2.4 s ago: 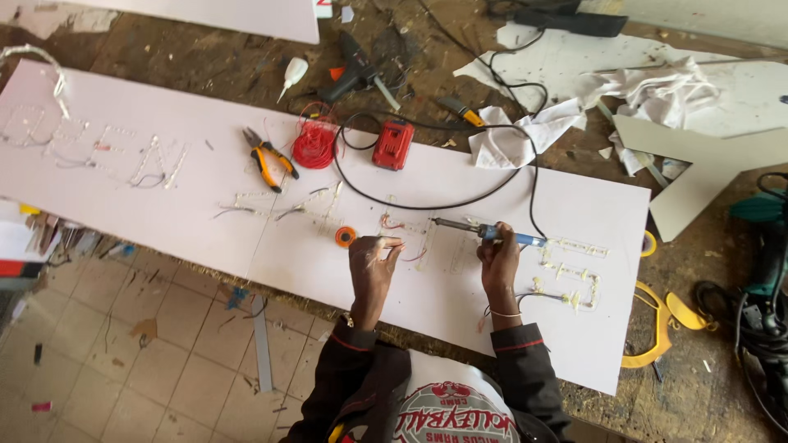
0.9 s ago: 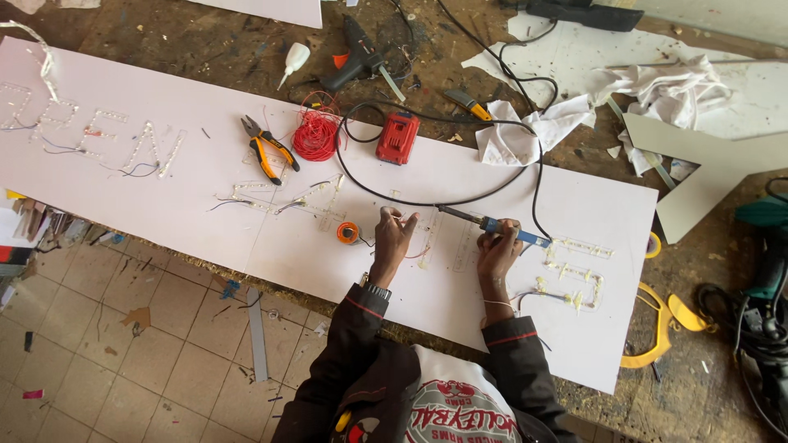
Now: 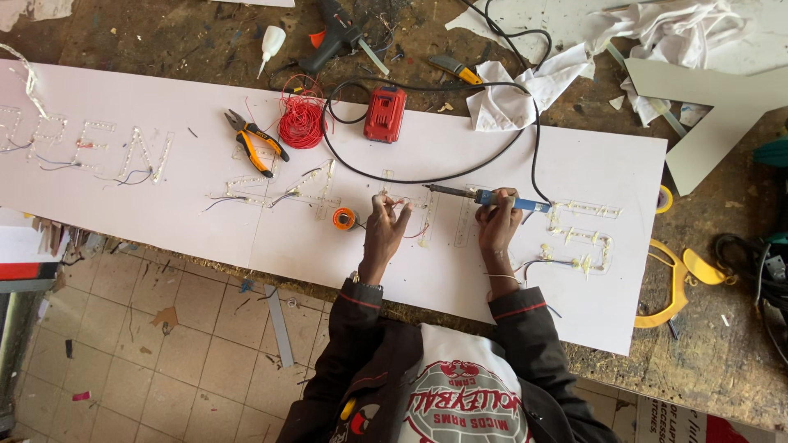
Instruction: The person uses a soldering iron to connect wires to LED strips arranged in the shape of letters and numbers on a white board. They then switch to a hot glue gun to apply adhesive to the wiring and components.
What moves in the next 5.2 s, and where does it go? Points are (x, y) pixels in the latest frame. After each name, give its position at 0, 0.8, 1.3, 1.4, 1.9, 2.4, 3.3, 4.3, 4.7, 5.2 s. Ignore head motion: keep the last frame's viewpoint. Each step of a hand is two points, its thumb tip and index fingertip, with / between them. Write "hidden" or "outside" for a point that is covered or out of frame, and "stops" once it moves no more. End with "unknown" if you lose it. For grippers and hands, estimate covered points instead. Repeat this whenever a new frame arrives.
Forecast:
blue-handled soldering iron: (485, 197) (474, 204) stops
right hand: (505, 188)/(497, 191) (486, 192)/(481, 197) (483, 194)/(476, 200) stops

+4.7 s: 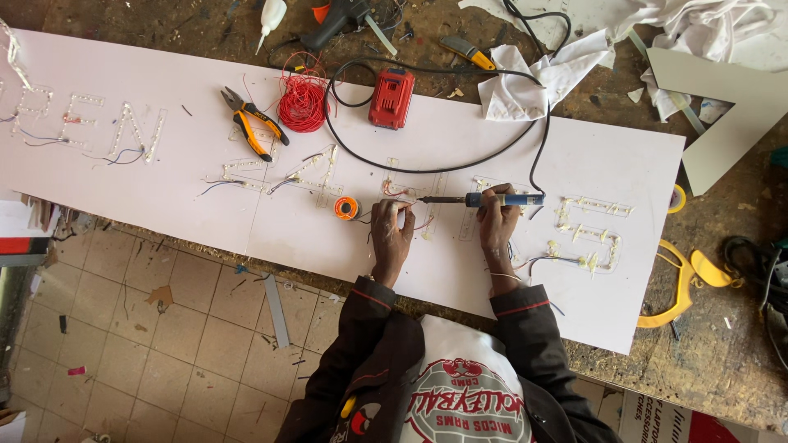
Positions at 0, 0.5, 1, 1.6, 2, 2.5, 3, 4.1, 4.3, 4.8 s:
left hand: (409, 208)/(409, 207) (409, 207)/(408, 208) (409, 208)/(408, 207) (410, 208)/(409, 207) (409, 208)/(409, 208) (409, 208)/(410, 209) (411, 209)/(411, 209) (419, 225)/(424, 224) (411, 234)/(420, 232) (404, 217)/(401, 216)

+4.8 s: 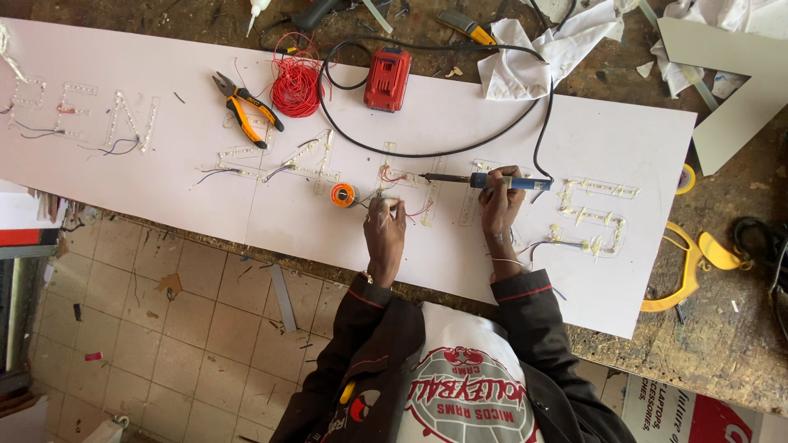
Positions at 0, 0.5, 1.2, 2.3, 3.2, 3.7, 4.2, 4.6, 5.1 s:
blue-handled soldering iron: (483, 181) (445, 176) (437, 186) (441, 191) (544, 169) (445, 198) (487, 178) (481, 173) (473, 175)
short thin red wire: (419, 212) (432, 202) (431, 203) (430, 217) (411, 212) (434, 220) (418, 209) stops
left hand: (401, 201)/(398, 201) (426, 207)/(422, 206) (429, 209)/(424, 208) (423, 221)/(430, 224) (426, 263)/(438, 257) (433, 229)/(438, 232) (414, 208)/(414, 201) (404, 190)/(402, 188) (407, 187)/(405, 187)
right hand: (497, 170)/(491, 173) (434, 202)/(436, 187) (431, 208)/(431, 196) (431, 222)/(437, 203) (516, 183)/(544, 171) (437, 225)/(439, 214) (503, 180)/(495, 174) (495, 155)/(482, 166) (487, 157)/(477, 169)

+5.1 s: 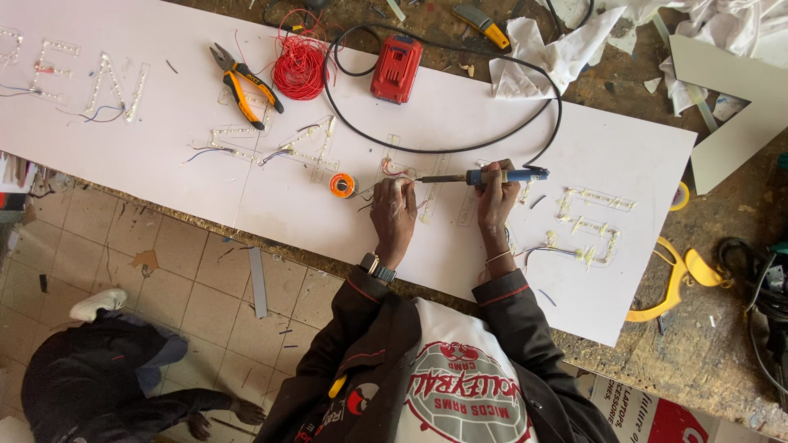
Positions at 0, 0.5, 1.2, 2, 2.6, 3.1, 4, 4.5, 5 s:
blue-handled soldering iron: (479, 177) (480, 176) (480, 176) (504, 190) (495, 181) (497, 179) (504, 148) (512, 191) (489, 198)
short thin red wire: (421, 204) (421, 204) (421, 204) (424, 201) (426, 187) (427, 186) (429, 186) (424, 204) (421, 202)
left hand: (411, 184)/(409, 183) (410, 184)/(408, 183) (411, 184)/(407, 183) (423, 191)/(421, 189) (427, 183)/(423, 186) (427, 188)/(423, 192) (430, 187)/(425, 192) (429, 215)/(424, 213) (424, 214)/(418, 214)
right hand: (495, 160)/(483, 171) (496, 160)/(483, 171) (497, 161)/(484, 171) (523, 175)/(510, 182) (514, 167)/(502, 175) (518, 168)/(505, 174) (513, 127)/(505, 140) (516, 189)/(521, 185) (495, 190)/(494, 195)

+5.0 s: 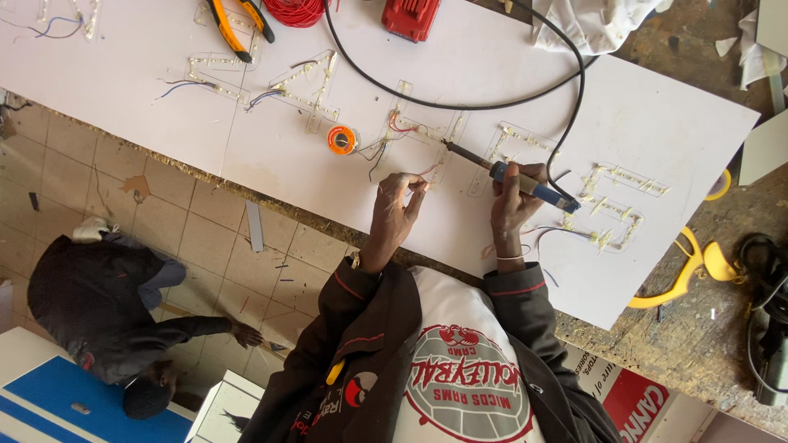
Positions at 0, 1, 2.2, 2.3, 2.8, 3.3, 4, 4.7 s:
blue-handled soldering iron: (506, 174) (509, 175) (512, 188) (512, 188) (510, 186) (510, 187) (509, 186) (523, 186)
left hand: (431, 186)/(425, 185) (430, 182)/(425, 180) (441, 170)/(440, 173) stops
right hand: (515, 165)/(512, 170) (516, 163)/(515, 171) (523, 177)/(518, 183) (522, 177)/(517, 181) (518, 176)/(514, 180) (519, 175)/(515, 179) (517, 176)/(514, 180) (535, 178)/(532, 180)

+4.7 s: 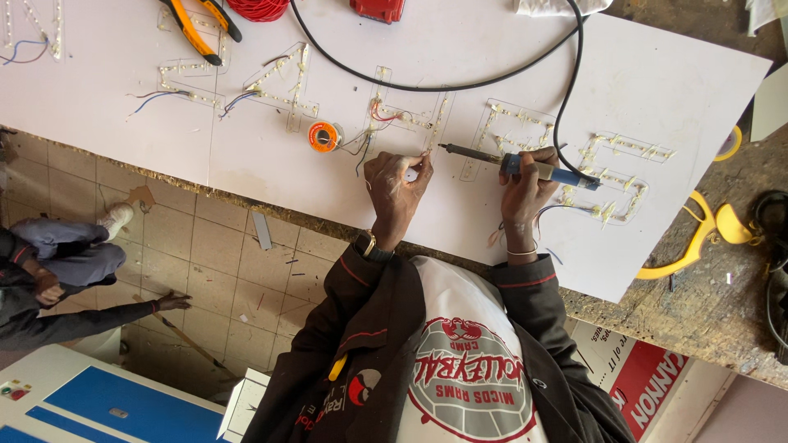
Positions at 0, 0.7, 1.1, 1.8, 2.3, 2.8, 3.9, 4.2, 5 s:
right hand: (527, 155)/(524, 157) (524, 154)/(522, 156) (523, 155)/(521, 156) (519, 154)/(516, 156) (511, 155)/(508, 157) (514, 152)/(512, 152) stops

